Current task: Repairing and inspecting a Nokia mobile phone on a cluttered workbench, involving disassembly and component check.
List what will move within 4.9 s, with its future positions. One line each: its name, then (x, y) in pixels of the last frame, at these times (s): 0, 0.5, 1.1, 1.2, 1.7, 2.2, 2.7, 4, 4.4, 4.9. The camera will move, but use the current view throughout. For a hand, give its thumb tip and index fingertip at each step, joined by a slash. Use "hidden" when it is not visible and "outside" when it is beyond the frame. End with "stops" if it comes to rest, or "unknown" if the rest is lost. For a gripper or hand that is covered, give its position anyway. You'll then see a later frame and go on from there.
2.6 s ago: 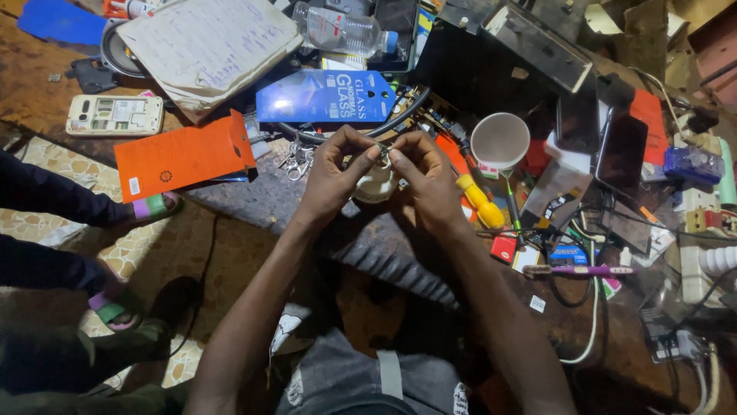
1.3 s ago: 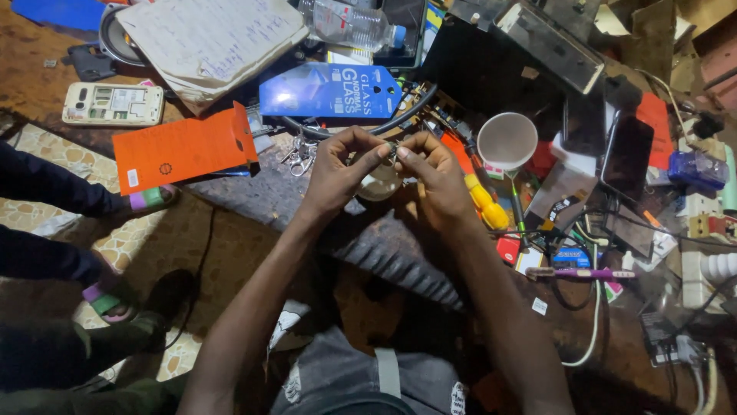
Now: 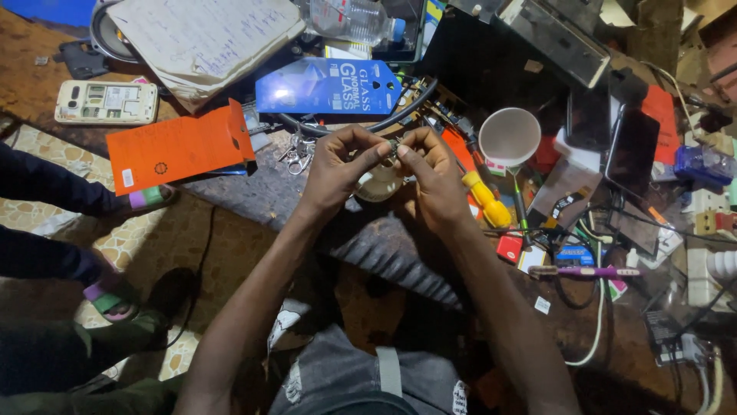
left hand: (393, 147)/(389, 141) (395, 148)/(391, 141) (391, 145)/(387, 140) (390, 147)/(385, 141) (389, 144)/(388, 141) (389, 146)/(386, 142) (395, 148)/(394, 129) (405, 169)/(403, 140) (404, 164)/(402, 137) (402, 162)/(401, 135)

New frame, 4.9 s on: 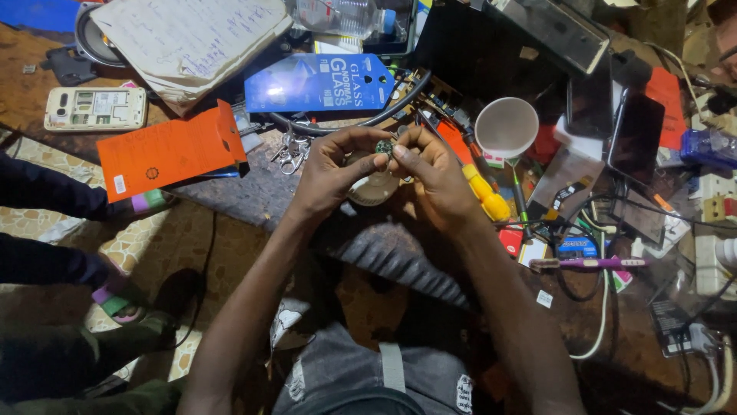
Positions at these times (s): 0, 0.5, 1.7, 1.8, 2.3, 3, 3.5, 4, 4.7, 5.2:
small round green circuit board: (383, 148) (388, 148) (382, 144) (384, 146) (386, 150) (389, 147) (387, 148) (391, 155) stops
left hand: (393, 159)/(392, 131) (396, 154)/(392, 132) (381, 134)/(378, 143) (385, 140)/(381, 149) (387, 135)/(384, 149) (388, 138)/(383, 146) (384, 136)/(381, 143) (393, 141)/(400, 131) (396, 146)/(402, 138) (401, 148)/(403, 142)

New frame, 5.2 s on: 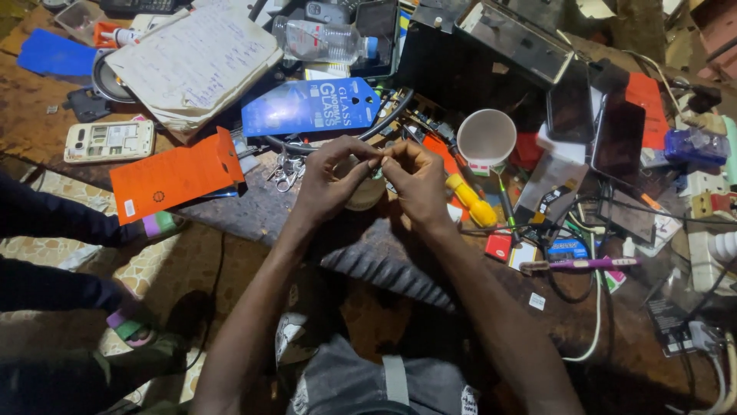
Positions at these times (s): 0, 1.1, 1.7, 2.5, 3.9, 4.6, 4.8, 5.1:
small round green circuit board: (375, 172) (369, 170) (372, 174) (372, 176) (372, 178) (360, 163) stops
left hand: (382, 161)/(384, 155) (363, 148)/(364, 139) (376, 155)/(374, 148) (376, 157)/(374, 148) (375, 158)/(379, 150) (382, 171)/(374, 164) (375, 164)/(373, 162) (373, 159)/(372, 157)
right hand: (380, 162)/(379, 157) (391, 147)/(384, 158) (378, 155)/(370, 154) (398, 144)/(393, 145) (373, 150)/(378, 155) (391, 144)/(384, 156) (373, 154)/(373, 160) (374, 155)/(376, 159)

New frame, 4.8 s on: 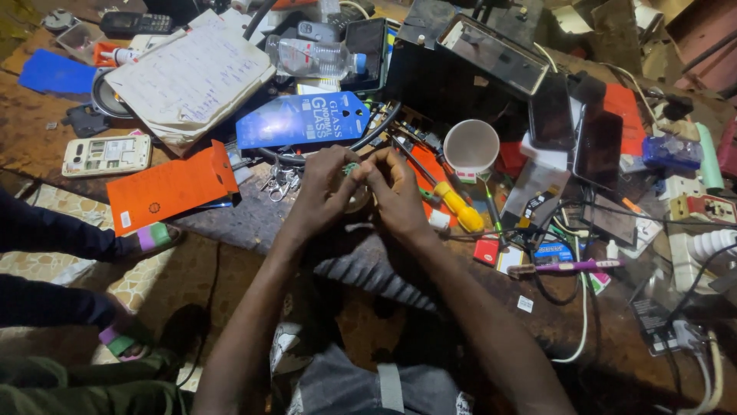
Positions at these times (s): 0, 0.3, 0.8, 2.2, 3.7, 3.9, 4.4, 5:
white ribbed bulb housing: (356, 198) (356, 198) (356, 198) (349, 194) (312, 156) (323, 160) (346, 142) (349, 134)
small round green circuit board: (349, 169) (348, 168) hidden (354, 169) (264, 141) (269, 136) (317, 108) hidden
left hand: (366, 173)/(363, 171) (363, 168)/(362, 166) (358, 163)/(360, 168) (345, 156)/(347, 157) (256, 141)/(265, 138) (265, 138)/(271, 133) (350, 162)/(297, 107) (346, 154)/(329, 116)
right hand: (362, 163)/(363, 169) (364, 164)/(366, 168) (363, 164)/(370, 164) (363, 162)/(363, 161) (347, 182)/(348, 183) (342, 187)/(345, 188) (374, 159)/(373, 159) (404, 141)/(402, 145)

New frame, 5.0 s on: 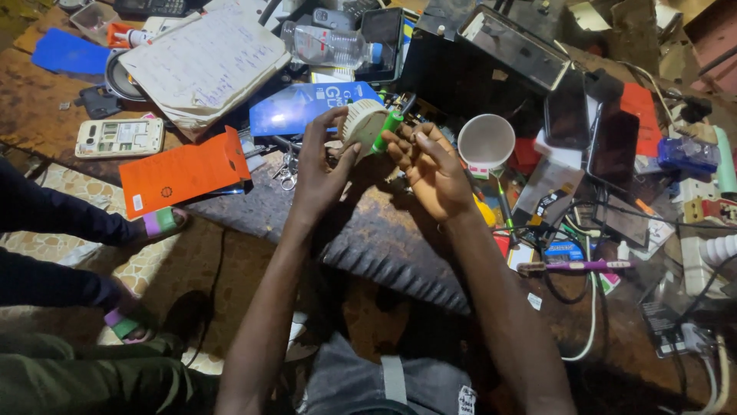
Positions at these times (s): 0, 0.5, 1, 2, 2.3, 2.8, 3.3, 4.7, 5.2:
white ribbed bulb housing: (364, 124) (359, 127) (354, 128) (371, 152) (385, 159) (364, 130) (368, 115) (352, 107) (338, 87)
left hand: (360, 145)/(345, 106) (364, 137)/(335, 112) (363, 134)/(333, 101) (388, 173)/(369, 110) (396, 191)/(392, 140) (373, 148)/(359, 101) (363, 152)/(361, 95) (365, 142)/(364, 133) (337, 109)/(338, 115)
right hand: (419, 134)/(416, 138) (393, 149)/(392, 150) (365, 168)/(366, 169) (413, 134)/(414, 136) (407, 150)/(406, 141) outside unknown

